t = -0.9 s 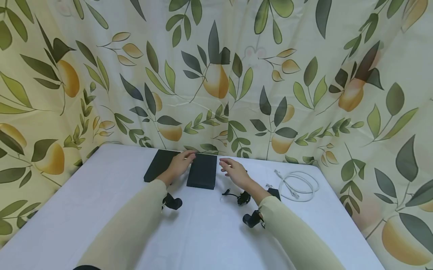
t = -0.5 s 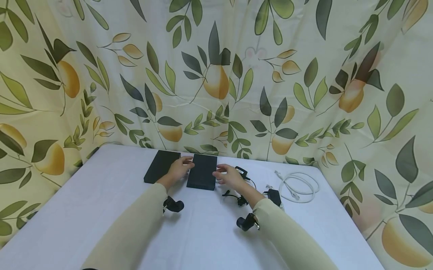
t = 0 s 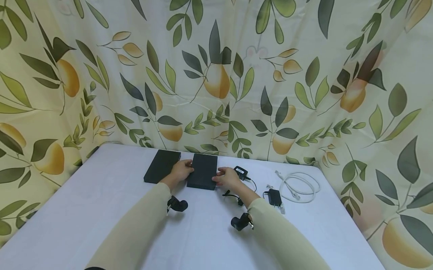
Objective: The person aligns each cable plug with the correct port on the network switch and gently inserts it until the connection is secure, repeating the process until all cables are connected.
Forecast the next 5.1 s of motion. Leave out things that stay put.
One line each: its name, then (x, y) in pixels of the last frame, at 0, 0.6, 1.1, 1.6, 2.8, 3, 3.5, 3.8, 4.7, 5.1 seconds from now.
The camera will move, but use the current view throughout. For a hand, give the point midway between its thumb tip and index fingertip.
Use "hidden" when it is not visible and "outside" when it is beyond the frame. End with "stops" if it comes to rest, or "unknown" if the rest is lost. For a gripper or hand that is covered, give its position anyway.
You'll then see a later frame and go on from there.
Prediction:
dark gray network switch: (202, 172) (202, 172) (201, 175) (201, 179) (199, 188) (199, 190) (198, 193) (198, 196) (197, 203) (197, 203)
left hand: (200, 164) (200, 166) (199, 170) (197, 174) (195, 183) (195, 185) (194, 189) (193, 192) (192, 198) (193, 187)
right hand: (223, 174) (222, 177) (222, 181) (221, 186) (220, 195) (220, 197) (219, 201) (220, 204) (218, 212) (218, 216)

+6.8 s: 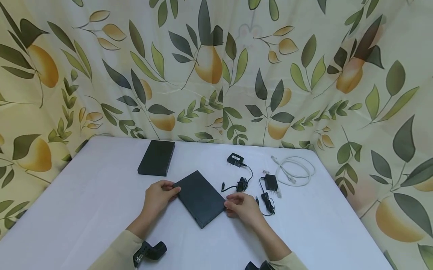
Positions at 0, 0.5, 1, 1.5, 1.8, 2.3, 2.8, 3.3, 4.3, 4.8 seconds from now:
dark gray network switch: (200, 198) (200, 198) (200, 198) (197, 199) (194, 201) (192, 201) (190, 199) (190, 195) (191, 188) (192, 185)
left hand: (185, 188) (185, 185) (195, 177) (189, 181) (185, 184) (180, 188) (177, 188) (176, 189) (177, 183) (179, 179)
right hand: (233, 201) (227, 205) (228, 206) (227, 204) (227, 202) (223, 208) (220, 206) (221, 199) (221, 193) (222, 188)

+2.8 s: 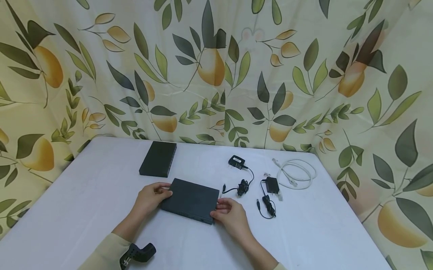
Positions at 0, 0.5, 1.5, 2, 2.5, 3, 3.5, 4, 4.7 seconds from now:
dark gray network switch: (191, 200) (191, 197) (192, 190) (194, 186) (194, 182) stops
left hand: (178, 190) (177, 190) (178, 184) (180, 180) stops
right hand: (221, 208) (223, 201) (222, 195) (223, 190) (223, 186) (228, 184) (231, 169) (230, 184) (231, 187)

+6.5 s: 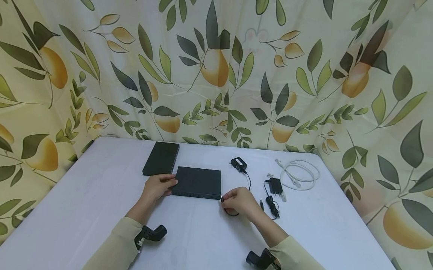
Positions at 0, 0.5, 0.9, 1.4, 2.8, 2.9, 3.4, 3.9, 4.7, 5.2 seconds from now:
left hand: (184, 180) (184, 179) (184, 179) (184, 179) (203, 162) (207, 163) (211, 171) stops
right hand: (229, 204) (224, 206) (221, 207) (219, 206) stops

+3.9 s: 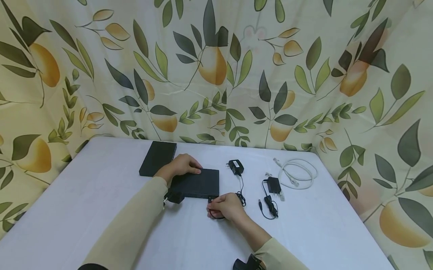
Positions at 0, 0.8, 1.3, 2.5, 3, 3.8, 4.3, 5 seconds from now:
left hand: (209, 170) (208, 171) (208, 171) (206, 163) (184, 174) (184, 183) (187, 185) (186, 168)
right hand: (216, 205) (216, 204) (216, 204) (225, 189) (227, 183) (227, 181) (229, 176) (230, 181)

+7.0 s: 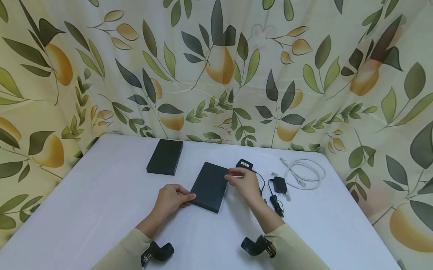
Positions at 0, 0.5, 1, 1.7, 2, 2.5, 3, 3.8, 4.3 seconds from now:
dark gray network switch: (210, 187) (210, 187) (210, 187) (210, 187) (209, 187) (210, 185) (212, 182) (218, 173) (218, 171)
left hand: (200, 197) (200, 197) (199, 194) (215, 163) (214, 164) (211, 167) (211, 164) (215, 157) (215, 157)
right hand: (234, 173) (232, 189) (229, 193) (229, 194) (229, 194) (230, 192) (232, 186) (238, 177) (238, 175)

